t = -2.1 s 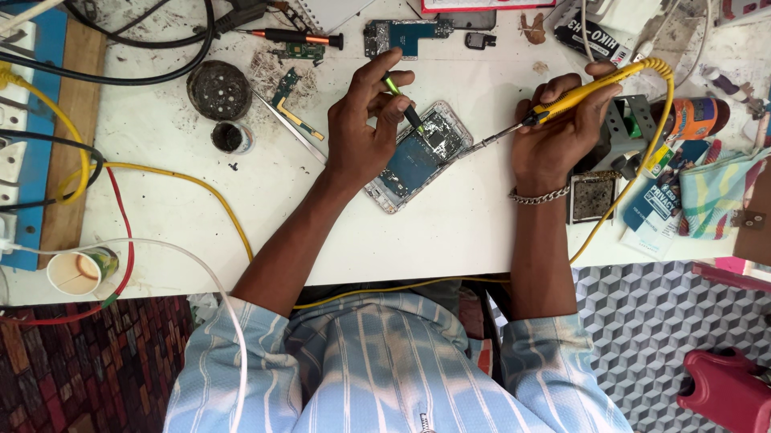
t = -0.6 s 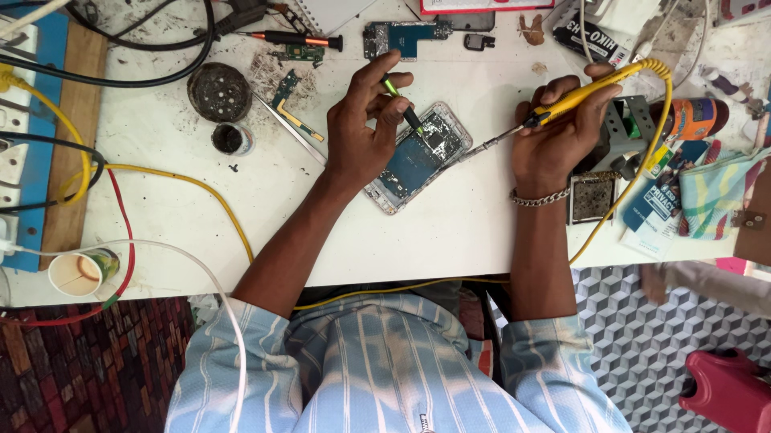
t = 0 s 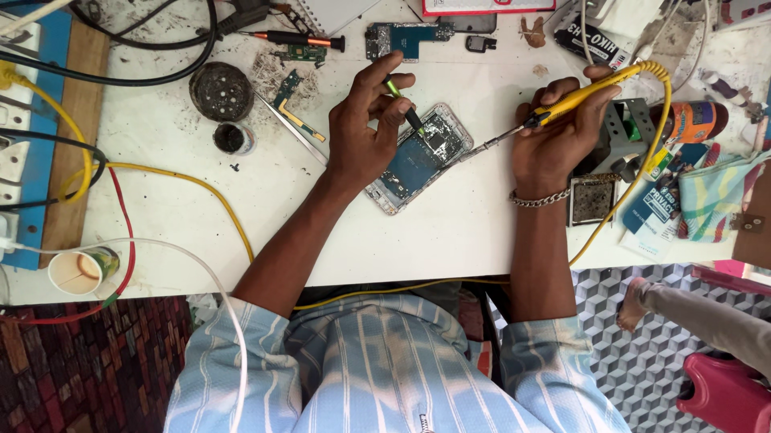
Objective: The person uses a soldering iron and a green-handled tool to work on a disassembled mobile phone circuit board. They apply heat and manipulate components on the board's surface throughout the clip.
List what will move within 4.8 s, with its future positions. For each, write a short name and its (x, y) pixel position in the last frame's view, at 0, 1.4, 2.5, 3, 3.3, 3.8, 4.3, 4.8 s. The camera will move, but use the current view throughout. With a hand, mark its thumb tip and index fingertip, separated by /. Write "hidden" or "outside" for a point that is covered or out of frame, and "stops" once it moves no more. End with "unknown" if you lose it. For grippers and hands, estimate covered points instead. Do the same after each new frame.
green and black screwdriver: (404, 106) (397, 107) (393, 97) (396, 90) (401, 95) (403, 97) (406, 99) (399, 97)
left hand: (408, 102)/(395, 56) (401, 91)/(376, 44) (390, 86)/(367, 32) (391, 86)/(365, 28) (398, 91)/(379, 33) (403, 91)/(385, 37) (409, 92)/(393, 44) (395, 89)/(381, 39)
right hand: (619, 91)/(594, 73) (625, 85)/(585, 90) (628, 91)/(595, 87) (628, 92)/(596, 83) stops

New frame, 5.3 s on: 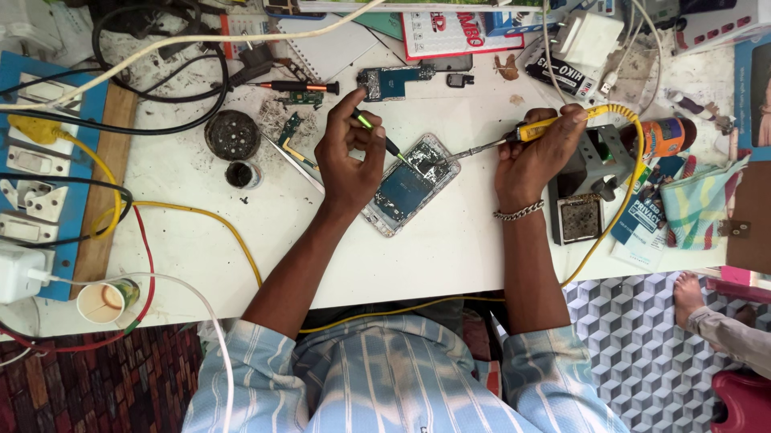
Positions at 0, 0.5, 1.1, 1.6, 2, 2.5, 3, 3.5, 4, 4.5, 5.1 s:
yellow soldering iron: (531, 130) (531, 131) (535, 129) (541, 128) (542, 126) (541, 127) (541, 125) stops
green and black screwdriver: (382, 137) (367, 132) (378, 126) (373, 115) (378, 107) (381, 116) (374, 172) (382, 162) (356, 164) (362, 145) (354, 137)
left hand: (379, 129)/(361, 91) (356, 118)/(330, 82) (357, 115)/(350, 97) (351, 116)/(345, 103) (343, 117)/(345, 100) (351, 115)/(352, 104) (349, 114)/(370, 135) (352, 110)/(358, 153) (331, 105)/(364, 130) (308, 93)/(349, 104) (322, 92)/(347, 82)
right hand: (588, 116)/(561, 110) (589, 115)/(561, 108) (597, 114)/(567, 108) (607, 114)/(573, 106) (605, 114)/(574, 106) (604, 112)/(574, 104) (604, 108)/(575, 100) (608, 108)/(579, 98) stops

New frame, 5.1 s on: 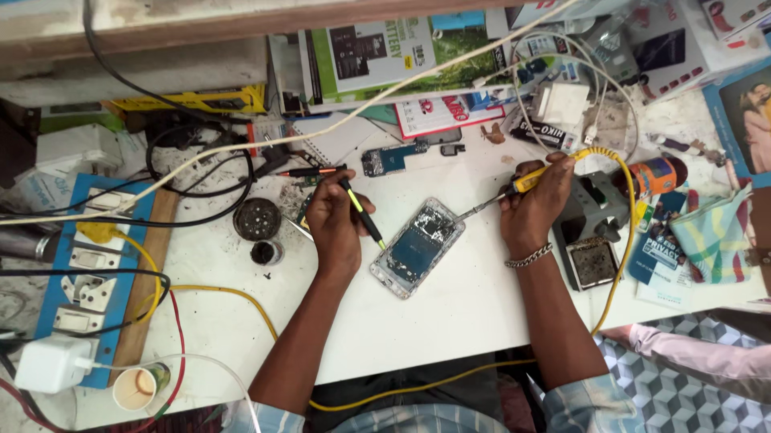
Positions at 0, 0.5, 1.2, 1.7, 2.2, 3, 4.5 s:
green and black screwdriver: (364, 215) (378, 210) (387, 210) (380, 223) (379, 207) hidden hidden
left hand: (335, 183)/(355, 175) (356, 187)/(359, 179) (382, 194)/(376, 178) (377, 196)/(374, 166) (382, 207)/(384, 182) (422, 264)/(405, 179) (408, 272)/(420, 188)

